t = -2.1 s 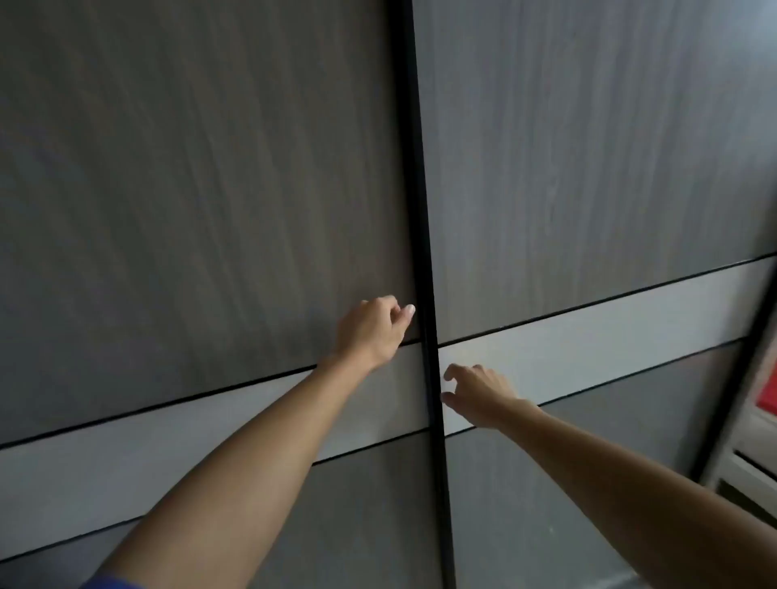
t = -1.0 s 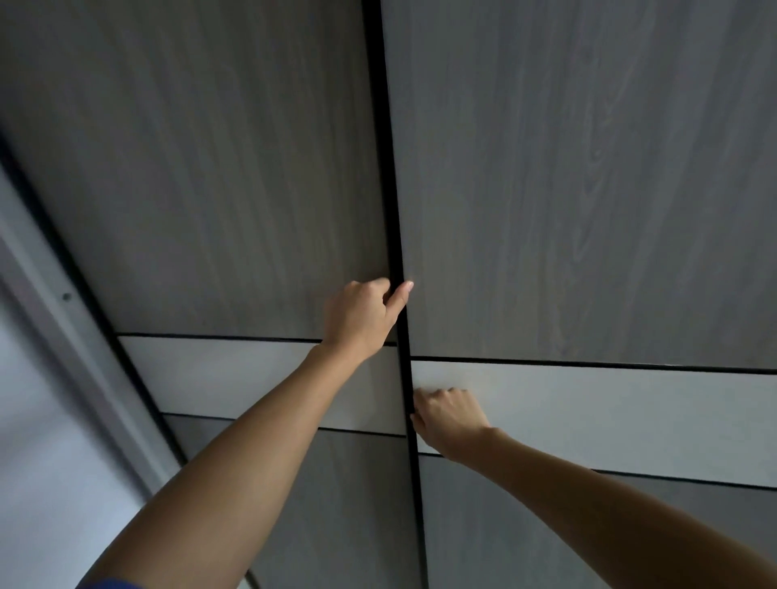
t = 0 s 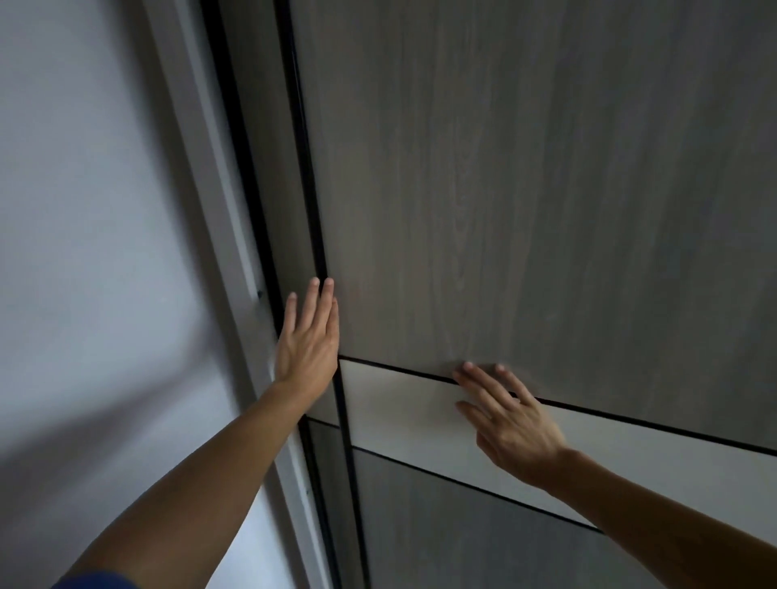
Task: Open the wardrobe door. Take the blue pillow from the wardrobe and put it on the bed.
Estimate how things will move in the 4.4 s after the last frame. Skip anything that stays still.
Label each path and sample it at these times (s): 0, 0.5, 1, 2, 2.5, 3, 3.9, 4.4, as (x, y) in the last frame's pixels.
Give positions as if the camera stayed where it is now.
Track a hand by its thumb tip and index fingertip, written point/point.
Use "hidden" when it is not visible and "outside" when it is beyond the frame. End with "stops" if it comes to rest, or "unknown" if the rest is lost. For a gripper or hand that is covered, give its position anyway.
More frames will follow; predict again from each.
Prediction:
gray sliding wardrobe door with white stripe: (546, 291) (471, 284) (493, 330) (660, 556) stops
left hand: (322, 340)/(325, 297) (264, 332)/(262, 295) (255, 339)/(247, 323) outside outside outside outside outside
right hand: (485, 432)/(465, 403) (414, 400)/(391, 365) (401, 438)/(388, 393) outside outside outside outside outside

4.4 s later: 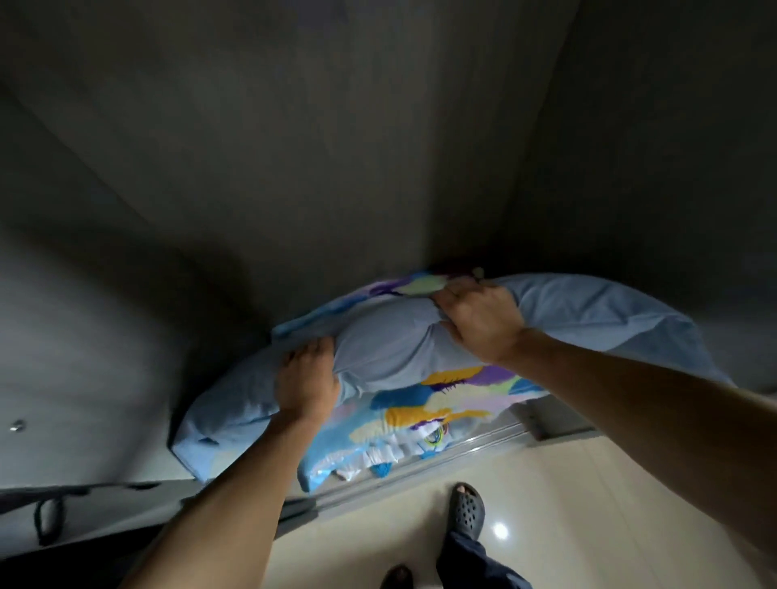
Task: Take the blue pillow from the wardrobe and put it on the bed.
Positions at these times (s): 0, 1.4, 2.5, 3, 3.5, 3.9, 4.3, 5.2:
blue pillow: (419, 340) outside outside outside outside outside outside outside
left hand: (326, 388)/(324, 367) outside outside outside outside outside outside outside

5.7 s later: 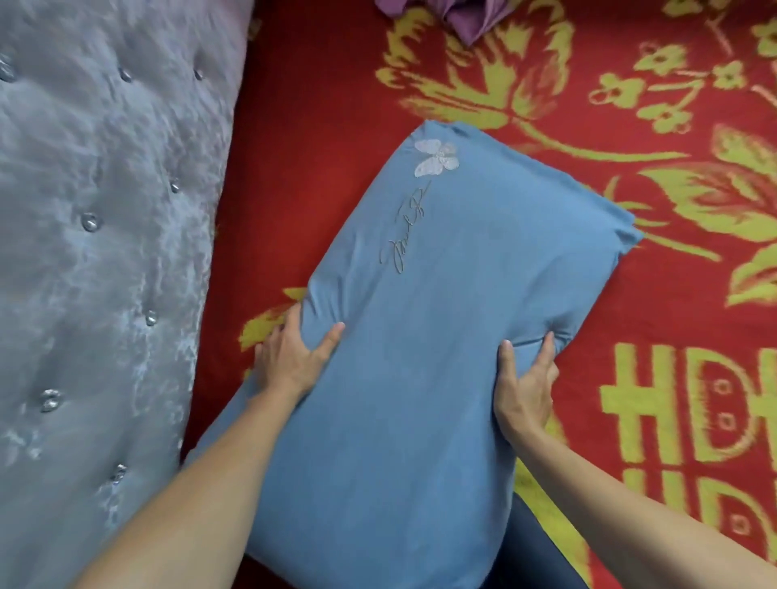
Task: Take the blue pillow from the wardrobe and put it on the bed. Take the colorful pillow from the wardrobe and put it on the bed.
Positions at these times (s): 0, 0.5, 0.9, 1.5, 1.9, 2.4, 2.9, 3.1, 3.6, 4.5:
blue pillow: (419, 358) (373, 238) (350, 154) (352, 166) (341, 131) stops
left hand: (339, 323)/(303, 306) (274, 155)/(215, 131) (265, 61)/(217, 42) (284, 141)/(257, 120) (280, 263)/(262, 228) (224, 473)/(222, 449) outside outside outside unknown
right hand: (506, 344)/(550, 333) (469, 134)/(517, 102) (407, 24)/(441, 2) (364, 123)/(385, 90) (368, 253)/(382, 220) (355, 388)/(375, 381) outside outside outside unknown

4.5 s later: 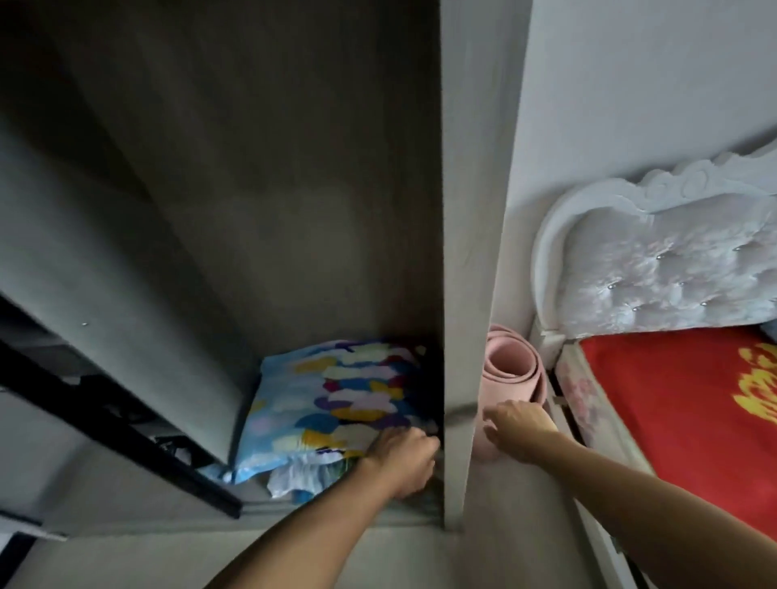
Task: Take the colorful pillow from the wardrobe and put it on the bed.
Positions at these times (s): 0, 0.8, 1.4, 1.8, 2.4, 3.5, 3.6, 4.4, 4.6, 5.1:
colorful patterned pillow: (334, 403) (334, 403) (334, 403) (334, 403) (336, 401) (326, 410) (324, 415) (265, 502) (290, 528) outside
left hand: (431, 454)/(423, 451) (245, 445)/(252, 439) (263, 406)/(263, 406) (301, 380)/(299, 373) (313, 386)/(309, 374) (303, 415)/(305, 400) (295, 422)/(301, 410) (230, 492)/(244, 483) (252, 515)/(271, 508) outside
right hand: (488, 423)/(491, 418) (343, 420)/(350, 411) (336, 379)/(341, 378) (351, 359)/(359, 349) (353, 356)/(359, 354) (342, 418)/(355, 399) (346, 430)/(355, 409) (299, 536)/(323, 521) (336, 581)/(365, 562) outside

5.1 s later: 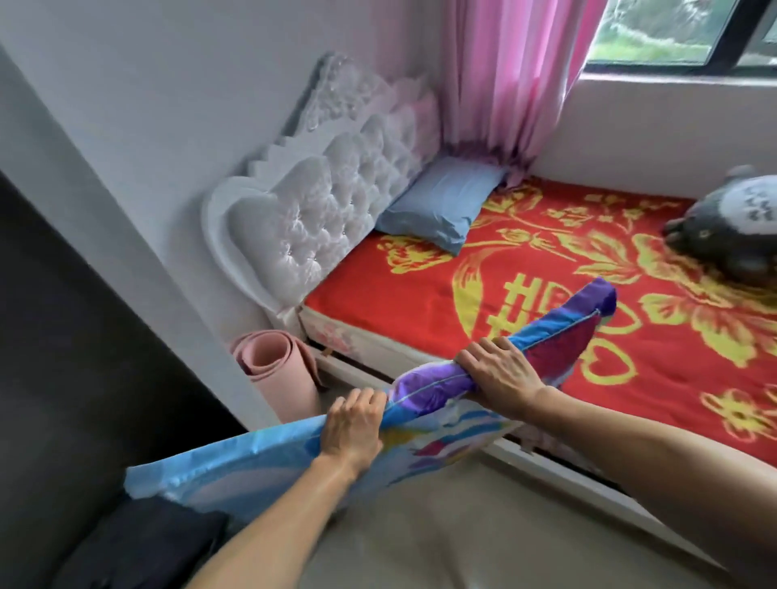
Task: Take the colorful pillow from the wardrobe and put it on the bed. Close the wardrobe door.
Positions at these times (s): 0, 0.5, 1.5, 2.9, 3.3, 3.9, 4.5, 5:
colorful patterned pillow: (401, 425) (436, 320) (397, 248) (395, 268) (396, 276) stops
left hand: (372, 434)/(380, 410) (432, 299)/(431, 287) (397, 223)/(390, 219) (360, 247)/(355, 241) (356, 276)/(358, 264) (356, 258)/(352, 260) (341, 318)/(334, 323) (288, 557)/(276, 562)
right hand: (461, 399)/(469, 370) (499, 279)/(499, 260) (434, 213)/(430, 198) (424, 245)/(442, 257) (403, 281)/(419, 277) (397, 252)/(404, 252) (373, 266)/(372, 267) (319, 413)/(316, 408)

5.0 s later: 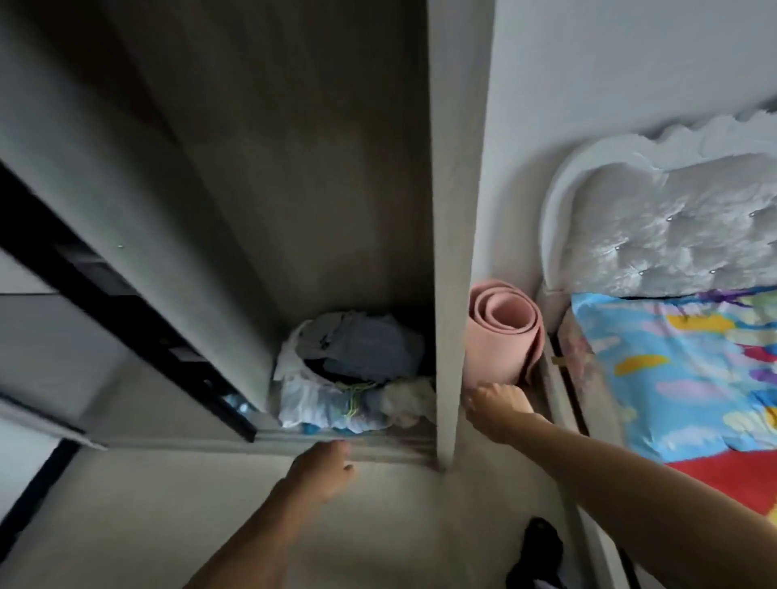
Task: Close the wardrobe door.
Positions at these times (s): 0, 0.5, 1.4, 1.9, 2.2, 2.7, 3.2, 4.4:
gray sliding wardrobe door with white stripe: (97, 364) (97, 364) (97, 364) outside outside outside (61, 104) (260, 105)
left hand: (355, 463)/(350, 455) (135, 509)/(134, 496) outside outside outside outside (14, 141)/(19, 137) (162, 155)/(167, 121)
right hand: (467, 407)/(470, 399) (243, 398)/(248, 391) (19, 319)/(22, 315) (21, 308)/(34, 303) (45, 308)/(58, 302) (132, 310)/(144, 303) (202, 269)/(216, 233) (321, 201)/(381, 218)

